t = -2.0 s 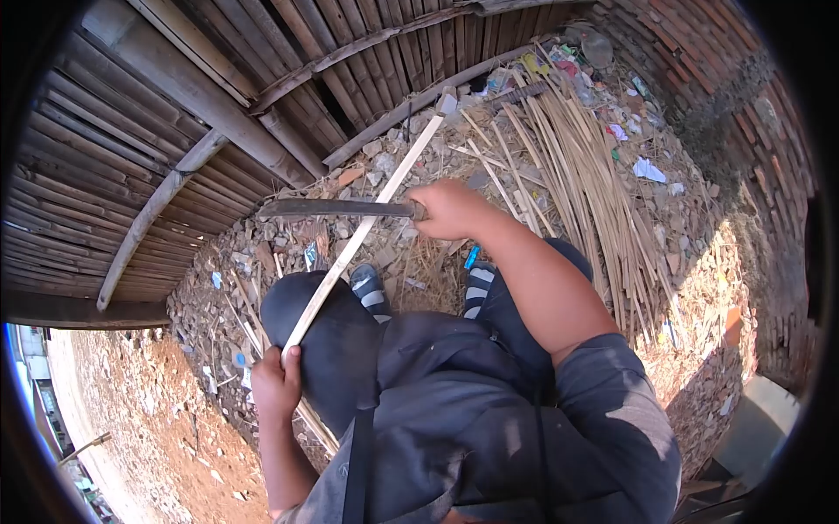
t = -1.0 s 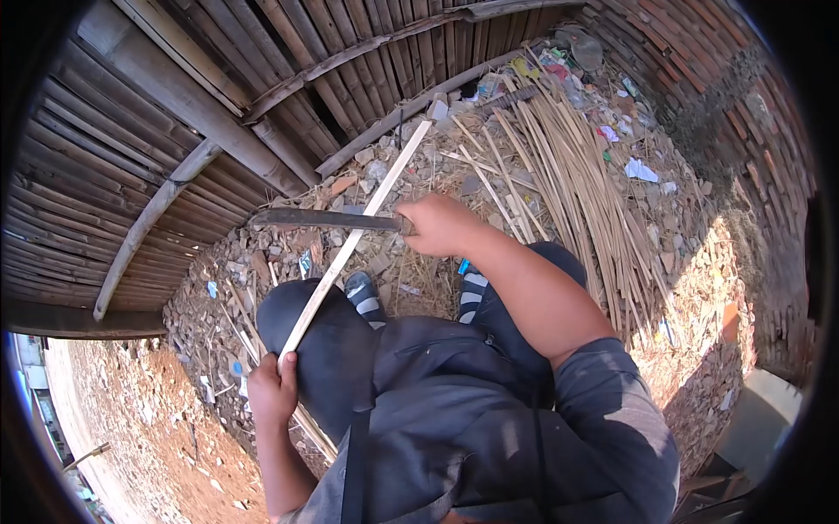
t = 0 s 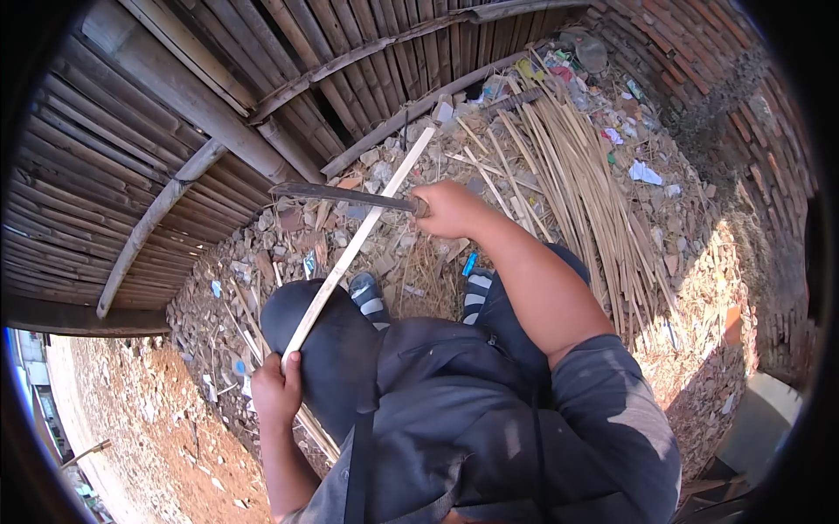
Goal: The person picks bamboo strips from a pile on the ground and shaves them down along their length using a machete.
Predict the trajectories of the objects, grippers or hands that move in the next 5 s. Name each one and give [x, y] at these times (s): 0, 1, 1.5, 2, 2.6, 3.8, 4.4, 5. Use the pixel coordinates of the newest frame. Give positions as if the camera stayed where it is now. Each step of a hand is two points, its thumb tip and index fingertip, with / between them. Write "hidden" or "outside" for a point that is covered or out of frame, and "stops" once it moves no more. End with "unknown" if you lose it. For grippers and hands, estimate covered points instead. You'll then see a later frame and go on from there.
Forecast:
machete: [357, 196] [349, 201] [346, 212] [345, 220] [348, 203] [355, 187] [349, 196] [348, 207]

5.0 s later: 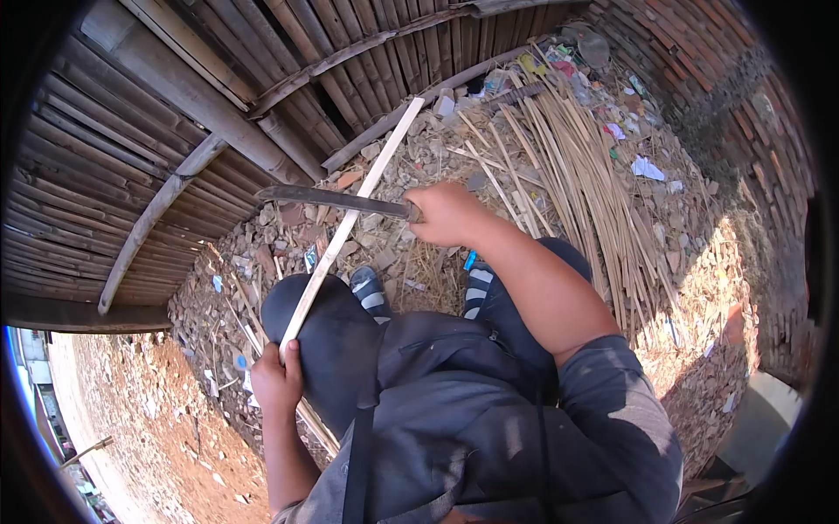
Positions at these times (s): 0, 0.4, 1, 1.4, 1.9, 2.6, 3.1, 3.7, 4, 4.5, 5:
machete: [347, 200] [350, 204] [352, 190] [354, 192] [353, 191] [351, 192] [354, 187] [364, 194] [349, 212] [347, 221] [356, 184]

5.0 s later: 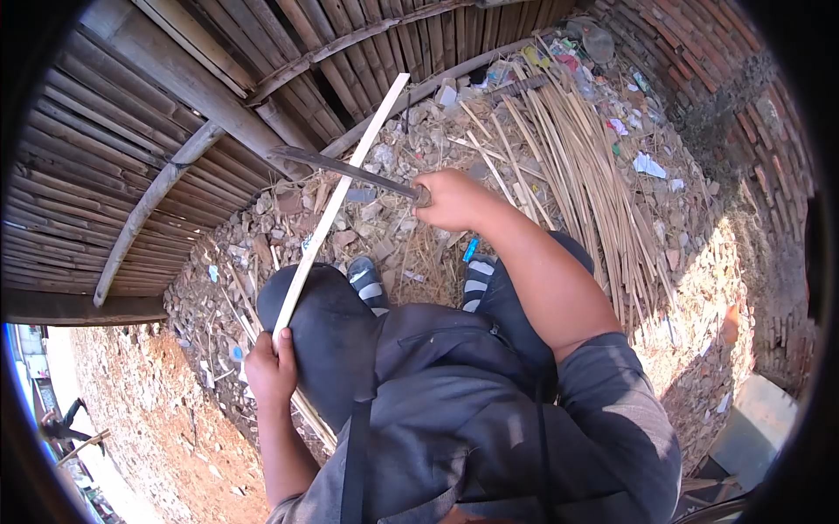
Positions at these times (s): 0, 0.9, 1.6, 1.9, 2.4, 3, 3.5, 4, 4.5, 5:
machete: [357, 173] [347, 198] [363, 178] [347, 211] [346, 205] [352, 197] [366, 176] [352, 189] [349, 213] [351, 208]
right hand: [418, 212]/[416, 192] [417, 224]/[410, 207] [426, 208]/[424, 191] [420, 227]/[412, 204] [417, 224]/[412, 205] [422, 220]/[418, 207] [435, 200]/[429, 183] [427, 211]/[421, 192] [429, 219]/[422, 200] [422, 218]/[421, 199]

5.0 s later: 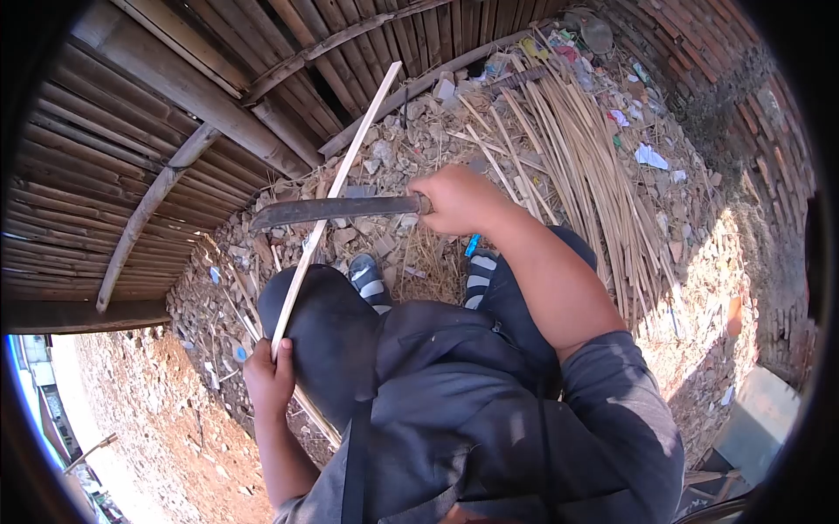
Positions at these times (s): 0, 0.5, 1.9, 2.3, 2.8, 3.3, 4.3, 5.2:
pale bamboo strip: [330, 200] [328, 209] [337, 212] [338, 212] [344, 217] [350, 219] [354, 219] [344, 217]
machete: [349, 207] [353, 186] [371, 171] [367, 183] [371, 171] [368, 169] [356, 183] [361, 170]
right hand: [422, 216]/[420, 196] [424, 212]/[420, 196] [436, 206]/[434, 185] [438, 211]/[431, 187] [438, 208]/[430, 184] [433, 209]/[429, 185] [425, 215]/[421, 194] [423, 209]/[420, 187]

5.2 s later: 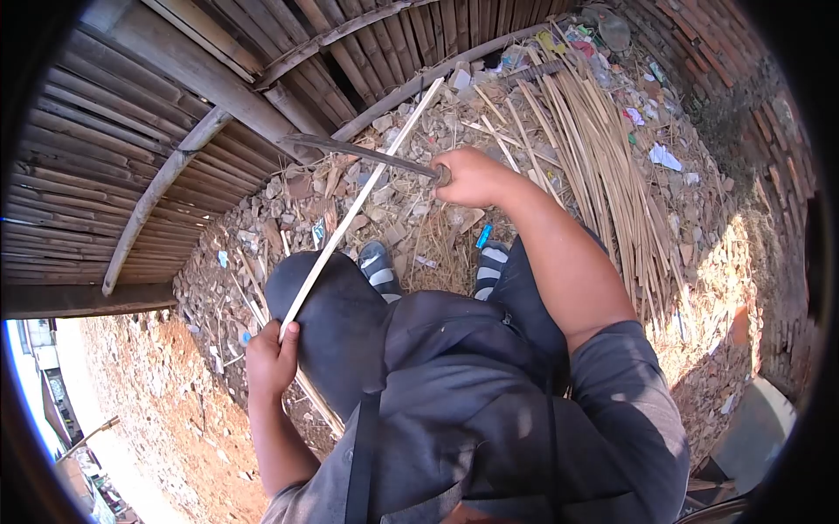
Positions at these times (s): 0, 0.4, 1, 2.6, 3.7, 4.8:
pale bamboo strip: [357, 203] [358, 200] [358, 199] [362, 198] [356, 194] [348, 187]
machete: [375, 156] [378, 149] [354, 205] [356, 202] [371, 162] [383, 133]
right hand: [437, 197]/[435, 175] [436, 192]/[436, 171] [426, 223]/[419, 207] [434, 209]/[427, 191] [441, 192]/[436, 171] [438, 177]/[439, 157]

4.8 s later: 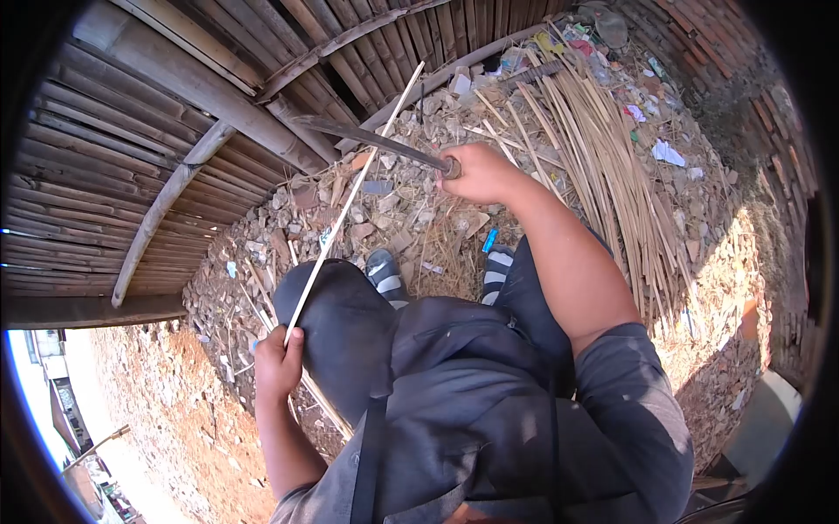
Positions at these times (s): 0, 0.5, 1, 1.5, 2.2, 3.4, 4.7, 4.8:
pale bamboo strip: [351, 196] [356, 214] [356, 200] [365, 207] [374, 216] [384, 221] [374, 212] [375, 211]
machete: [384, 143] [390, 159] [387, 139] [391, 137] [379, 198] [380, 184] [411, 125] [390, 154]
left hand: [301, 326]/[289, 350] [297, 351]/[289, 372] [301, 342]/[295, 364] [303, 341]/[293, 363] [305, 340]/[293, 360] stops
right hand: [440, 184]/[440, 164] [453, 196]/[451, 172] [446, 184]/[447, 160] [453, 189]/[449, 165] [455, 223]/[446, 199] [447, 218]/[446, 201] [464, 180]/[464, 152] [454, 199]/[449, 171]

